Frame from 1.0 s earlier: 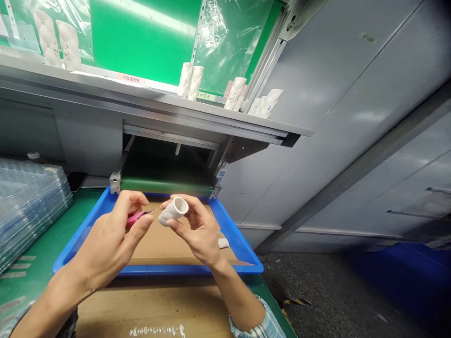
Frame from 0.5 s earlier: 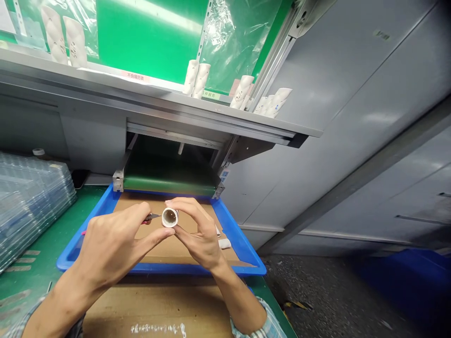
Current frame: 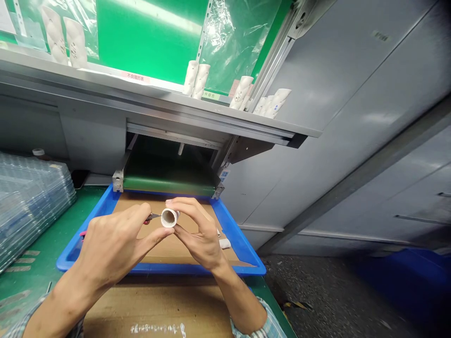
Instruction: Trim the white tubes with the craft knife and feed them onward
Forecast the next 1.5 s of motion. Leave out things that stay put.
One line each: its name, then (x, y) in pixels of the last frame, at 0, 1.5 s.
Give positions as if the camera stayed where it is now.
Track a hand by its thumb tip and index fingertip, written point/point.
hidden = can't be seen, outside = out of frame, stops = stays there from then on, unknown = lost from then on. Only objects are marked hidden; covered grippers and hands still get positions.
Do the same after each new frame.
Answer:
pink craft knife: (148, 218) (147, 236)
white patterned tube: (169, 218) (164, 226)
left hand: (167, 224)/(143, 227) (164, 231)/(167, 218)
right hand: (166, 224)/(165, 207) (167, 214)/(156, 206)

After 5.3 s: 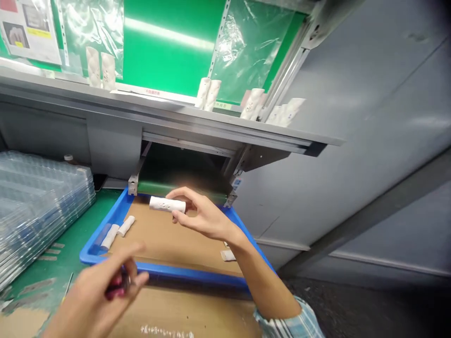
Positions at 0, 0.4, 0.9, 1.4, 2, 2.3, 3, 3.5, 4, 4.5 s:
pink craft knife: (118, 284) (144, 224) (150, 223) (149, 225) (151, 229) (152, 230) (148, 228) (156, 214) (160, 221) (160, 221)
white patterned tube: (168, 205) (183, 218) (182, 216) (177, 215) (178, 218) (178, 218) (176, 218) (179, 212) (178, 217) (178, 218)
left hand: (143, 261)/(142, 229) (173, 224)/(171, 211) (176, 222)/(175, 212) (174, 221)/(175, 209) (171, 224)/(179, 208) (170, 223)/(179, 208) (173, 225)/(177, 209) (165, 217)/(166, 200) (170, 222)/(165, 211) (170, 223)/(165, 210)
right hand: (172, 213)/(167, 201) (186, 228)/(179, 211) (183, 227)/(178, 210) (187, 223)/(177, 205) (192, 222)/(180, 206) (194, 221)/(180, 207) (189, 228)/(176, 206) (186, 218)/(182, 208) (183, 223)/(177, 214) (184, 224)/(177, 214)

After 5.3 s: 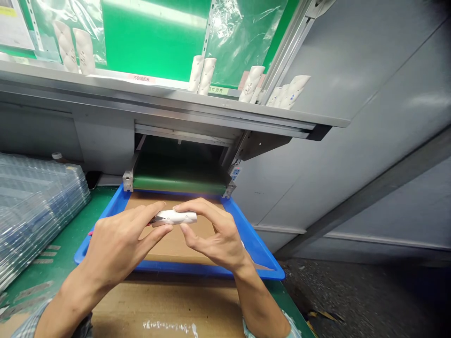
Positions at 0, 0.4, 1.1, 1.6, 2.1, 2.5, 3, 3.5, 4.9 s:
pink craft knife: (153, 221) (138, 224) (139, 226) (139, 225) (148, 231) (153, 221) (155, 222) (156, 228) (155, 227)
white patterned tube: (175, 218) (168, 214) (170, 214) (169, 215) (168, 220) (169, 222) (170, 222) (169, 221) (167, 227)
left hand: (167, 223)/(166, 208) (163, 218)/(162, 210) (163, 220)/(168, 207) (164, 220)/(164, 208) (166, 224)/(167, 210) (169, 228)/(148, 230) (170, 228)/(146, 235) (169, 230)/(153, 239) (168, 232)/(148, 232)
right hand: (183, 224)/(175, 212) (174, 224)/(171, 201) (175, 221)/(172, 196) (173, 224)/(170, 204) (163, 231)/(160, 212) (167, 229)/(162, 213) (168, 226)/(163, 212) (169, 223)/(165, 210) (167, 234)/(154, 211)

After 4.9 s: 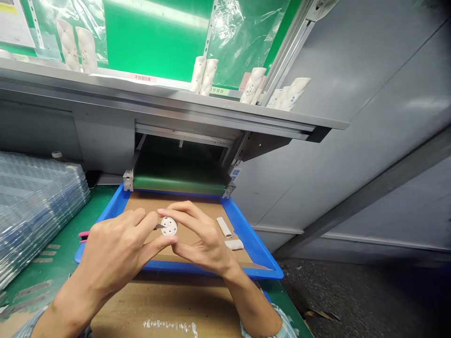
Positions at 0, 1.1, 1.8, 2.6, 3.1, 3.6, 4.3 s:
pink craft knife: (156, 226) (154, 228) (88, 236) (84, 240) (86, 240) (85, 255) (168, 285)
white patterned tube: (168, 226) (168, 224) (173, 215) (171, 216) (172, 216) (173, 216) (181, 213)
left hand: (170, 231)/(150, 232) (168, 227)/(165, 215) (159, 223)/(171, 204) (156, 222)/(170, 207) (158, 223)/(169, 206) (165, 228)/(170, 211) (177, 262)/(190, 244)
right hand: (168, 233)/(156, 210) (164, 231)/(166, 213) (173, 220)/(173, 206) (173, 220)/(169, 207) (172, 219)/(171, 207) (175, 215)/(174, 214) (174, 218)/(186, 207)

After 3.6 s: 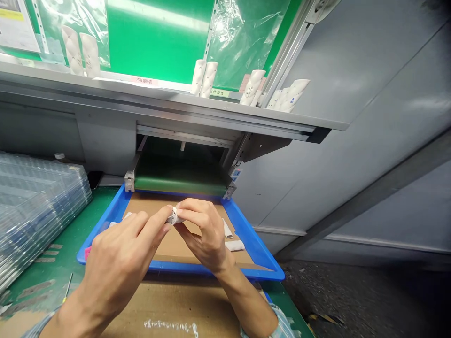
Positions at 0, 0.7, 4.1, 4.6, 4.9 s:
pink craft knife: (88, 253) (168, 284) (102, 192) (116, 203) (136, 218)
white patterned tube: (128, 216) (128, 216) (123, 223) (146, 207) (169, 216)
left hand: (166, 228)/(170, 212) (178, 262)/(191, 243) (90, 198)/(100, 178) (117, 207)/(117, 205) (147, 218)/(138, 225)
right hand: (176, 216)/(175, 215) (175, 219)/(186, 207) (128, 227)/(115, 224) (147, 217)/(142, 201) (172, 226)/(158, 215)

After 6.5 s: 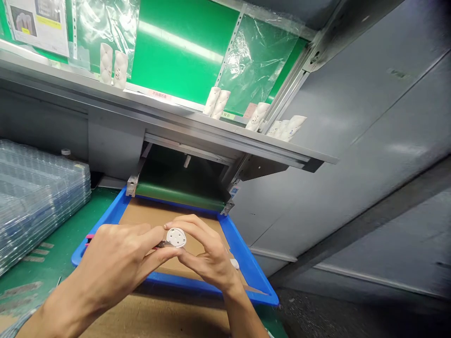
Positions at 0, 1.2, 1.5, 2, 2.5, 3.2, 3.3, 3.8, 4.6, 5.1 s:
pink craft knife: (161, 244) (161, 234) (161, 237) (163, 237) (156, 237) (162, 234) (162, 238) (157, 240) (142, 223) hidden
white patterned tube: (176, 238) (179, 237) (178, 236) (180, 234) (173, 231) (182, 231) (181, 231) (169, 232) (180, 224) (180, 224)
left hand: (176, 244)/(157, 247) (177, 244)/(152, 245) (176, 243)/(154, 246) (176, 241)/(155, 247) (174, 238)/(173, 224) (178, 240)/(152, 249) (178, 240)/(155, 251) (176, 239)/(173, 222) (163, 229)/(177, 211) (162, 229)/(177, 214)
right hand: (174, 244)/(165, 228) (173, 244)/(172, 226) (172, 239)/(173, 224) (175, 232)/(178, 221) (167, 241)/(173, 222) (179, 230)/(189, 226) (179, 230)/(188, 227) (163, 243)/(165, 220) (179, 227)/(179, 213) (180, 226)/(178, 214)

